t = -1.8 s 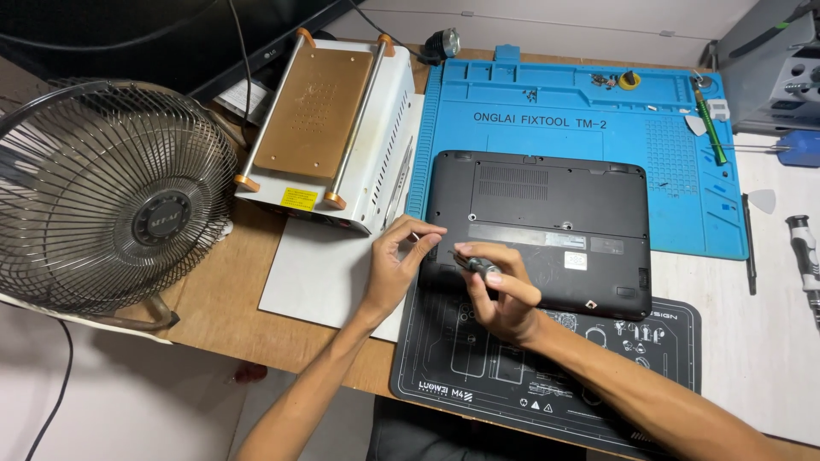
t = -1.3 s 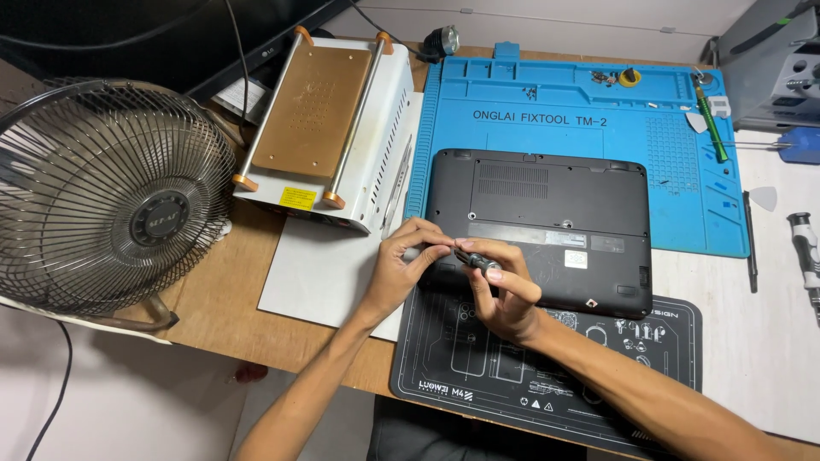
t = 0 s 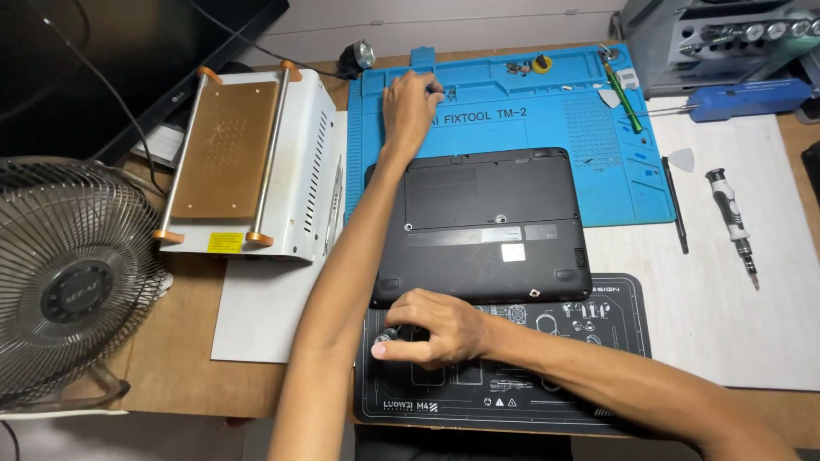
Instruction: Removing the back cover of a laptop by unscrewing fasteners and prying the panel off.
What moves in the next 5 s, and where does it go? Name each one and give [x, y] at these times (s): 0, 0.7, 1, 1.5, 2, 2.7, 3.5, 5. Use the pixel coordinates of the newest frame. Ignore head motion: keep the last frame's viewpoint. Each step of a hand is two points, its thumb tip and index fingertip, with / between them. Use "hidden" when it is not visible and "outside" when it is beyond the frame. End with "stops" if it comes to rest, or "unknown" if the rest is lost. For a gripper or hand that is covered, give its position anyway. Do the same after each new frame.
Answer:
black precision screwdriver: [386, 338] [418, 238] [433, 189] [609, 145] [603, 152] [593, 159] stops
thin metal pry tool: hidden hidden hidden hidden hidden hidden [463, 168] [537, 92]
left hand: [439, 97]/[440, 91] [450, 194]/[442, 161] [418, 207]/[413, 181] [353, 183]/[352, 159] [366, 174]/[353, 138] [337, 125]/[333, 102] [450, 94]/[458, 79] [474, 182]/[471, 188]
right hand: [395, 339]/[377, 349] [388, 316]/[370, 295] [431, 205]/[420, 159] [601, 153]/[604, 126] [589, 154]/[608, 117] [585, 127]/[602, 96] [461, 137]/[467, 123] [533, 85]/[535, 82]

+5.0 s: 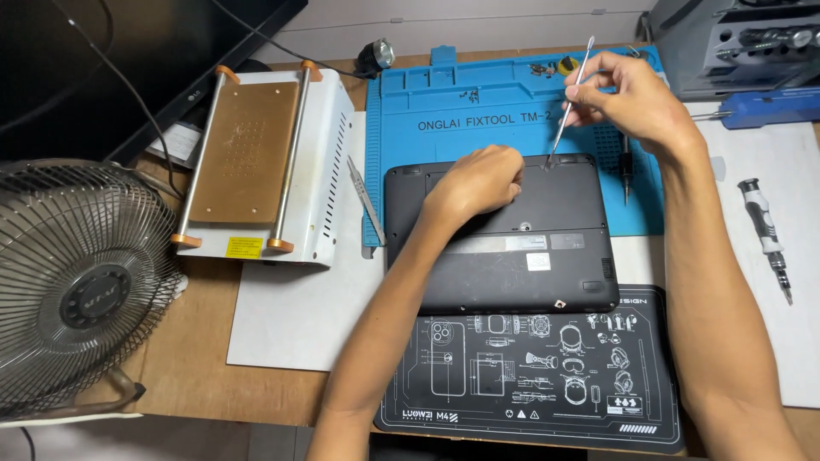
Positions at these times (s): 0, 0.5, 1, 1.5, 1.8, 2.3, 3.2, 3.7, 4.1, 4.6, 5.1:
thin metal pry tool: [571, 99] [571, 96] [560, 103] [542, 121] [543, 121] [543, 123] [543, 125] [543, 121] [542, 113] [546, 122] [547, 123]
black vented access panel: [525, 205] [525, 205] [525, 205] [525, 205] [525, 205] [525, 205] [517, 213] [518, 205] [506, 195] [343, 104] [225, 209]
left hand: [502, 189]/[499, 196] [517, 183]/[514, 183] [530, 185]/[512, 186] [537, 182]/[522, 177] [553, 187]/[531, 155] [558, 182]/[526, 158] [561, 189]/[527, 170] [535, 173]/[516, 168] [513, 155]/[498, 162] [331, 115]/[336, 80] [232, 132]/[251, 107]
right hand: [568, 92]/[569, 89] [566, 93]/[569, 86] [553, 97]/[555, 92] [538, 114]/[533, 116] [535, 114]/[534, 117] [535, 112]/[536, 118] [538, 114]/[537, 116] [540, 112]/[538, 114] [541, 113]/[538, 117] [544, 112]/[542, 115] [546, 113]/[545, 114]

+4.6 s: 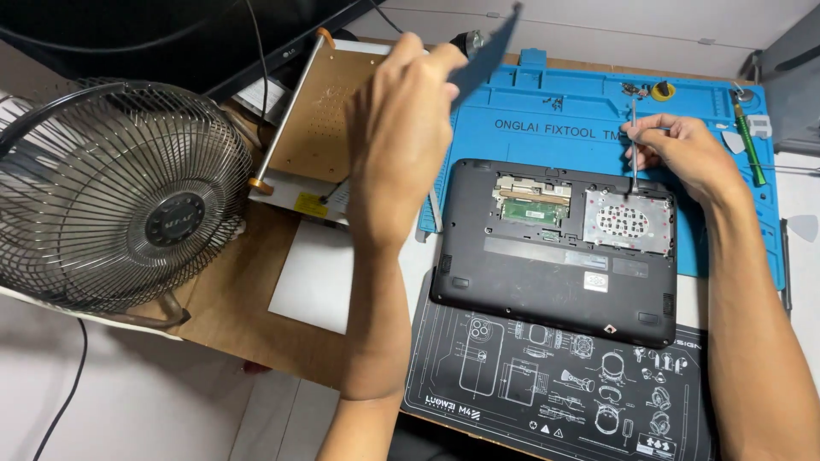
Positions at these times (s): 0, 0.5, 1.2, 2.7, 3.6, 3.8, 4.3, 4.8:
thin metal pry tool: [634, 143] [635, 144] [649, 147] [663, 157] [656, 150] stops
black vented access panel: [468, 79] [307, 164] [323, 125] [332, 122] stops
black laptop bottom cover: [559, 247] [559, 247] [559, 247] [559, 247] [559, 246] [560, 246] [561, 249] [575, 247]
left hand: [443, 91]/[457, 57] [332, 92]/[355, 71] [421, 89]/[401, 63] [454, 157]/[454, 127] [511, 188]/[477, 162] [511, 187]/[481, 162] [515, 180]/[483, 156] [521, 176]/[466, 142]
right hand: [633, 133]/[630, 135] [634, 134]/[633, 135] [641, 128]/[628, 135] [653, 164]/[663, 147] [633, 218]/[661, 192] [639, 199]/[662, 191] [649, 200]/[670, 194] [691, 195]/[711, 171]

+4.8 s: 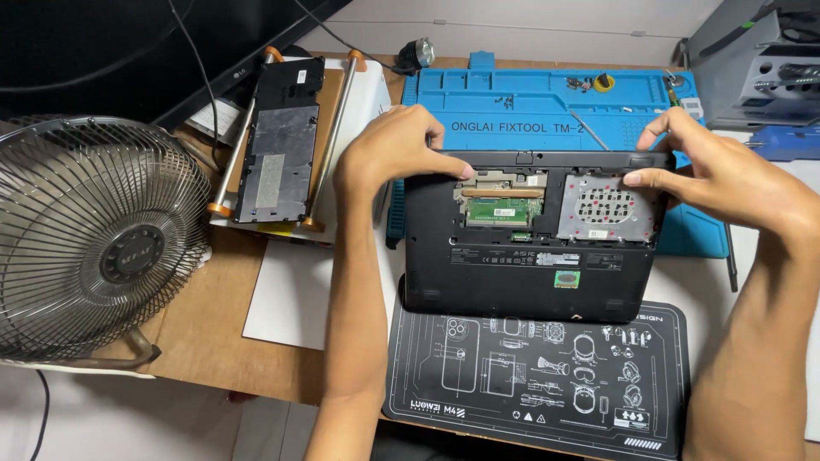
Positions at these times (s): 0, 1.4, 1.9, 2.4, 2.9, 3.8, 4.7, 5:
black laptop bottom cover: [530, 241] [539, 157] [538, 158] [540, 160] [540, 160] [541, 162] [543, 174] [541, 207]
red and black laptop body: [530, 241] [539, 152] [538, 153] [539, 155] [539, 155] [540, 155] [543, 170] [541, 207]
left hand: [473, 177]/[415, 150] [468, 94]/[431, 67] [463, 96]/[433, 57] [466, 102]/[429, 68] [469, 102]/[427, 71] [464, 98]/[425, 73] [480, 105]/[431, 77] [481, 146]/[442, 123]
right hand: [630, 180]/[646, 156] [631, 100]/[685, 65] [624, 106]/[687, 63] [623, 109]/[694, 71] [622, 107]/[696, 68] [633, 104]/[676, 85] [653, 111]/[714, 73] [624, 140]/[670, 115]

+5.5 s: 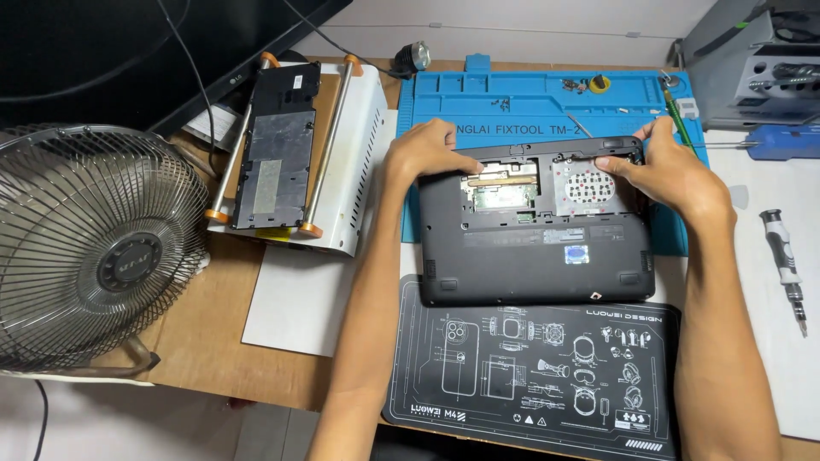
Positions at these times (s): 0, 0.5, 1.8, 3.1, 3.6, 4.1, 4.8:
black vented access panel: [277, 146] [277, 146] [277, 146] [286, 130] [279, 141] [295, 142] [501, 184]
red and black laptop body: [534, 223] [534, 223] [517, 235] stops
left hand: [479, 170]/[443, 150] [479, 175]/[439, 153] [469, 180]/[432, 155] [327, 132]/[272, 110] [329, 138]/[280, 111] [344, 134]/[307, 108] [529, 162]/[522, 152]
right hand: [601, 161]/[643, 148] [615, 157]/[641, 149] [621, 160]/[620, 142] [612, 154]/[619, 134] [611, 151]/[617, 132] [606, 152]/[614, 129] [579, 172]/[578, 162]

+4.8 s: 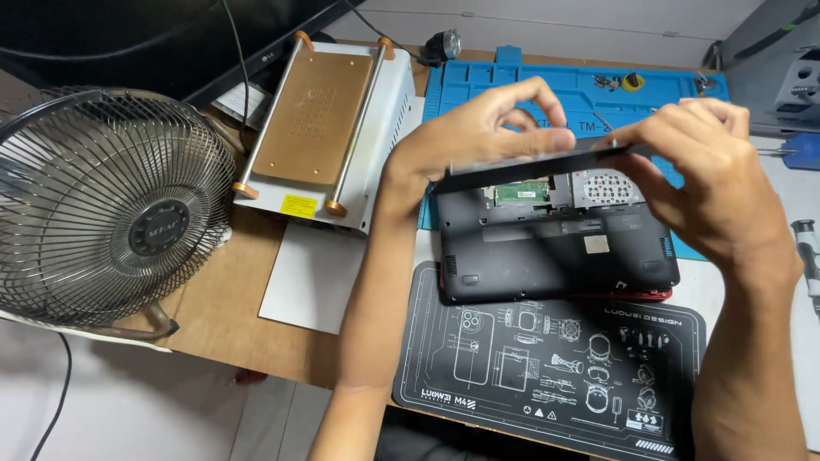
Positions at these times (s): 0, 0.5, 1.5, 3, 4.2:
black vented access panel: [538, 164] [607, 139] [607, 148] [547, 263] [539, 212]
black laptop bottom cover: [555, 224] [555, 224] [565, 238] [523, 294] [520, 248]
left hand: [568, 143]/[559, 135] [456, 194]/[418, 170] [480, 205]/[458, 170] [455, 256]/[421, 209] [444, 247]/[413, 184]
right hand: [612, 161]/[613, 150] [644, 142]/[669, 118] [665, 137]/[683, 126] [573, 299]/[583, 241] [641, 253]/[646, 253]

